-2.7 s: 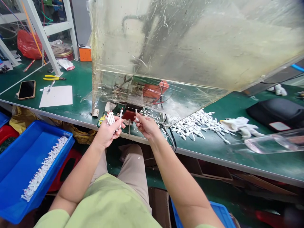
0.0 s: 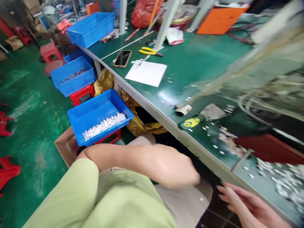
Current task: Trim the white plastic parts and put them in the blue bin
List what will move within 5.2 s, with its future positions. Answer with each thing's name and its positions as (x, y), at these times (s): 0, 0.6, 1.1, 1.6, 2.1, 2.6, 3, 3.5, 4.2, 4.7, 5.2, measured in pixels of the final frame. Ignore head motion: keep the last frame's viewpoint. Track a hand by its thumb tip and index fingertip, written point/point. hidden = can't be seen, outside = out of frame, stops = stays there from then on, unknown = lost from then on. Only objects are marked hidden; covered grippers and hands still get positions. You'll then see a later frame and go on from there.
scraper with yellow-green handle: (200, 118) (200, 118) (200, 118) (200, 118) (217, 106) outside (245, 98) (245, 87) (276, 125) outside (209, 108)

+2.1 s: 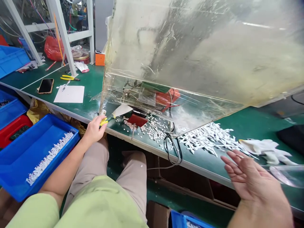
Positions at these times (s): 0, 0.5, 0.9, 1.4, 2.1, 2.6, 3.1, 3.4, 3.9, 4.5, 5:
scraper with yellow-green handle: (113, 116) (146, 119) (117, 110) (115, 105) (133, 118) (141, 121) (111, 118) (110, 119) (109, 116) (117, 109) (115, 112)
white plastic part: hidden (222, 146) (230, 156) (230, 158) (219, 160) (174, 149) (143, 123) (140, 119) (141, 119) (142, 111) (142, 111)
left hand: (106, 124)/(107, 118) (133, 123)/(137, 119) (113, 114)/(110, 110) (115, 107)/(111, 104) (128, 121)/(126, 117) (136, 124)/(135, 121) (107, 123)/(104, 120) (105, 124)/(103, 120) (106, 120)/(105, 117) (117, 114)/(118, 111) (139, 115)/(133, 116)
right hand: (233, 153)/(231, 154) (214, 143)/(218, 140) (230, 155)/(233, 154) (228, 157)/(232, 157) (215, 158)/(220, 156) (177, 146)/(174, 145) (142, 121)/(141, 125) (138, 117)/(140, 121) (139, 114)/(140, 119) (190, 140)/(193, 143) (200, 133)/(203, 134)

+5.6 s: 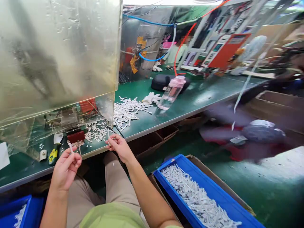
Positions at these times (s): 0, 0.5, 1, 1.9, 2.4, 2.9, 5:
white plastic part: (71, 149) (84, 161) (65, 165) (56, 174) (35, 180) hidden hidden
white plastic part: (109, 135) (92, 160) (74, 160) (74, 148) (74, 145) (76, 146) hidden
white plastic part: hidden hidden hidden hidden hidden (131, 123) (79, 146)
left hand: (76, 153)/(76, 149) (91, 159)/(89, 152) (73, 161)/(73, 157) (65, 168)/(66, 166) (45, 174)/(44, 171) (79, 148)/(80, 150) unknown
right hand: (108, 137)/(110, 139) (95, 161)/(99, 160) (79, 164)/(84, 164) (75, 144)/(78, 146) (123, 126)/(126, 128) (128, 123)/(130, 124) (78, 144)/(83, 147)

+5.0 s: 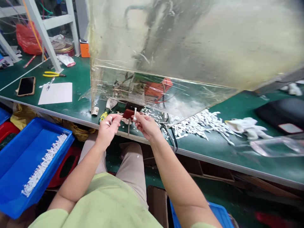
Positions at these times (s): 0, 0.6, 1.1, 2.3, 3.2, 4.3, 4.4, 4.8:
white plastic part: (135, 115) (135, 112) (128, 112) hidden hidden hidden hidden hidden
white plastic part: hidden hidden (200, 124) (138, 115) (138, 113) (116, 117) stops
white plastic part: hidden hidden hidden hidden (198, 126) (139, 118) (139, 117) (139, 115)
bunch of white plastic parts: hidden (108, 117) (124, 113) (107, 121) (126, 114) (109, 120) stops
right hand: (134, 113)/(132, 118) (182, 137)/(187, 138) (199, 124)/(198, 125) (135, 111)/(135, 116) (187, 125)/(191, 123) (137, 113)/(140, 116) (137, 113)/(139, 116) (137, 110)/(141, 114)

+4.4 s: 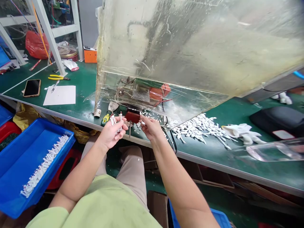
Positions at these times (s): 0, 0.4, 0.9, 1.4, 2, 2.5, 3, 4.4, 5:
white plastic part: (142, 119) (141, 117) (141, 117) (145, 113) (149, 104) (131, 116) (116, 116) (112, 121) hidden
white plastic part: hidden hidden hidden hidden hidden hidden (128, 117) (128, 116) (131, 112)
bunch of white plastic parts: (113, 120) (112, 120) (111, 120) (126, 116) (140, 105) (126, 121) (110, 122) (107, 125) (106, 119)
left hand: (126, 121)/(124, 121) (125, 121)/(123, 120) (123, 120)/(120, 122) (137, 116)/(135, 118) (156, 112)/(148, 113) (143, 123)/(137, 121) (123, 121)/(121, 123) (119, 125)/(117, 127) (118, 116)/(117, 118)
right hand: (139, 115)/(141, 119) (139, 113)/(142, 117) (144, 115)/(145, 120) (180, 131)/(186, 134) (210, 111)/(206, 108) (136, 130)/(133, 129) (128, 120)/(125, 124) (128, 112)/(125, 115) (191, 126)/(193, 130)

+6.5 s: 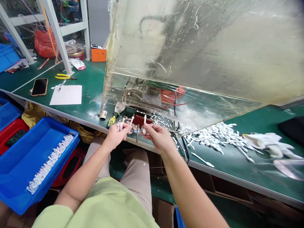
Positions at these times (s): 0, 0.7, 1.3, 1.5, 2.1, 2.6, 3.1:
white plastic part: (144, 124) (139, 118) (144, 109) (144, 109) (142, 112) (129, 119) (126, 121)
white plastic part: (203, 160) (203, 160) (218, 148) (222, 144) (230, 136) (153, 121) (150, 121)
bunch of white plastic parts: (121, 126) (116, 125) (110, 115) (121, 112) (132, 111) (119, 124) (117, 126)
left hand: (132, 127)/(130, 131) (127, 126)/(126, 129) (126, 119)/(116, 119) (134, 111)/(130, 113) (145, 116)/(141, 118) (133, 124)/(129, 126) (131, 125)/(127, 128)
right hand: (143, 124)/(144, 129) (137, 116)/(138, 118) (205, 139)/(217, 145) (234, 137)/(228, 137) (216, 138)/(210, 136) (152, 128)/(152, 129) (151, 124)/(151, 127)

